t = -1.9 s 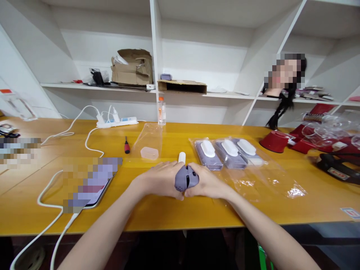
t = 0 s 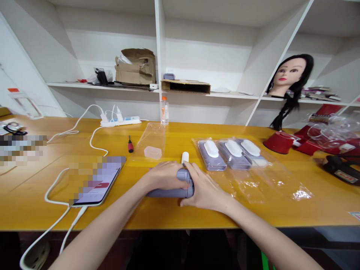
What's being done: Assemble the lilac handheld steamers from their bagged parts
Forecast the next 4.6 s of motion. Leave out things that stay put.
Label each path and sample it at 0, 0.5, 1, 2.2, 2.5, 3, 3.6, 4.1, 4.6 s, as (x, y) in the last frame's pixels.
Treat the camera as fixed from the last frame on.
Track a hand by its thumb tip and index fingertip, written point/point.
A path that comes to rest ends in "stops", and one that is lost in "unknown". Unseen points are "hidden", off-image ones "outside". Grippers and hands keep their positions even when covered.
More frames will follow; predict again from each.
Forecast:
lilac ribbed steamer body: (169, 187) (169, 188) (169, 191) (176, 177) (180, 157) (166, 167) (181, 167) (181, 172) (180, 175)
lilac end cap: (191, 185) (195, 185) (195, 187) (190, 179) (197, 166) (184, 176) (194, 173) (203, 170) (202, 174)
white oval brush attachment: hidden hidden hidden hidden hidden (169, 154) (195, 166) (188, 165) (186, 169)
left hand: (189, 187)/(185, 176) (187, 186)/(185, 178) (188, 187)/(186, 175) (169, 158)/(171, 156) (160, 153)/(150, 142) (154, 149)/(152, 143) (183, 171)/(181, 145) (178, 170)/(178, 155) (177, 173)/(178, 159)
right hand: (183, 206)/(182, 163) (186, 203)/(184, 170) (185, 206)/(183, 171) (180, 199)/(185, 163) (185, 178)/(199, 149) (181, 188)/(191, 155) (186, 189)/(187, 154) (189, 189)/(189, 155) (189, 192)/(187, 160)

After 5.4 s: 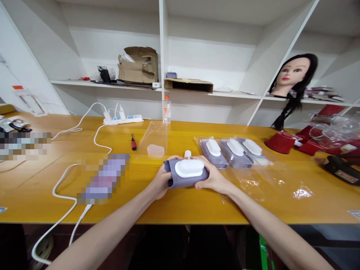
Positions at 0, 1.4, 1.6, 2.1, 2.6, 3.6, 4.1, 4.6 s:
lilac ribbed steamer body: (184, 173) (182, 178) (183, 174) (182, 166) (167, 166) (150, 151) (119, 148) (137, 147)
lilac end cap: (205, 172) hidden hidden (192, 187) (175, 187) (161, 166) (139, 157) (152, 162)
white oval brush attachment: (190, 168) (194, 176) (193, 171) (195, 162) (184, 157) (173, 159) stops
left hand: (181, 173)/(182, 160) (182, 169)/(183, 163) (180, 170)/(182, 159) (174, 156)/(179, 151) unknown
right hand: (194, 188)/(190, 159) (192, 191)/(188, 161) (193, 186)/(189, 159) (187, 169)/(192, 164) (180, 162)/(181, 165) (182, 154)/(185, 150) (153, 160)/(149, 153) unknown

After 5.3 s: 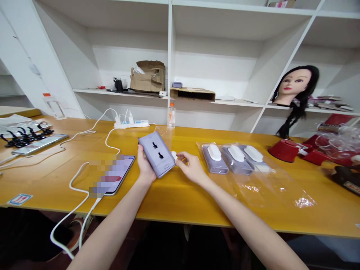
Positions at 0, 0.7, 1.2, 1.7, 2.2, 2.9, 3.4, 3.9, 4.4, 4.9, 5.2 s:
lilac ribbed steamer body: (156, 152) (192, 130) (191, 133) (188, 135) (183, 140) (184, 146) (169, 150) (179, 148) (180, 150) (174, 152) (173, 151)
lilac end cap: (165, 169) (189, 151) (188, 152) (187, 154) (185, 159) (187, 164) (182, 165) (184, 169) (185, 170) (181, 173) (179, 174)
small white cylinder: hidden (152, 177) (156, 167) (159, 158) (157, 156) stops
left hand: (140, 144)/(159, 142) (154, 181)/(155, 173) unknown
right hand: (176, 161)/(174, 159) (189, 153)/(189, 152) (188, 153)/(188, 151) (186, 154)/(187, 153) (185, 161)/(184, 156) (185, 166)/(187, 161) (182, 170)/(184, 163) (182, 172)/(181, 166) (182, 173)/(184, 170) (178, 177)/(177, 167) (176, 180)/(175, 166)

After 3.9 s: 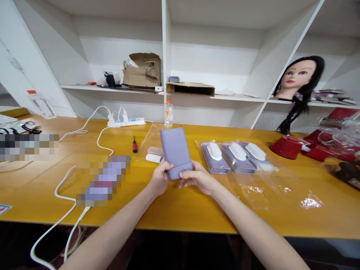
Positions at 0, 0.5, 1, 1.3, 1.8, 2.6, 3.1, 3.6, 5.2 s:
lilac ribbed steamer body: (175, 149) (177, 150) (171, 153) (169, 152) (168, 153) (170, 154) (169, 158) (165, 156) (170, 150)
lilac end cap: (181, 171) (183, 172) (179, 176) (176, 177) (176, 178) (181, 180) (177, 179) (178, 175) (186, 164)
left hand: (173, 164)/(176, 157) (179, 161)/(178, 156) (171, 150)/(172, 151) (168, 148)/(172, 150) (167, 147)/(171, 150) (169, 153)/(172, 151) (175, 154)/(174, 151) (172, 154)/(169, 149) unknown
right hand: (179, 175)/(178, 167) (179, 176)/(182, 172) (175, 181)/(173, 169) (172, 184)/(172, 169) (171, 187)/(172, 170) (183, 185)/(171, 169) (165, 190)/(171, 167) (166, 188)/(173, 169) (182, 169)/(186, 164)

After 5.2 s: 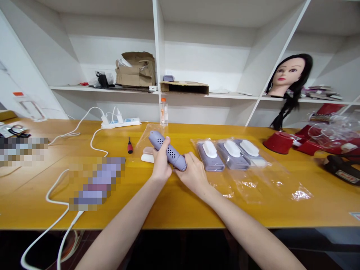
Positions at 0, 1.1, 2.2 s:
lilac end cap: (181, 163) (177, 170) (179, 173)
right hand: (178, 168)/(182, 162) (185, 168)/(178, 162) (180, 174)/(174, 167)

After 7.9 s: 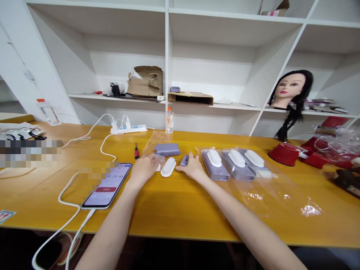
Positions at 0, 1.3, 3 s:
lilac steamer with white brush: (215, 164) (214, 163) (243, 180)
clear plastic bag: (219, 176) (214, 173) (201, 162)
right hand: (177, 168)/(188, 154) (213, 175)/(220, 163) (249, 202)/(265, 186)

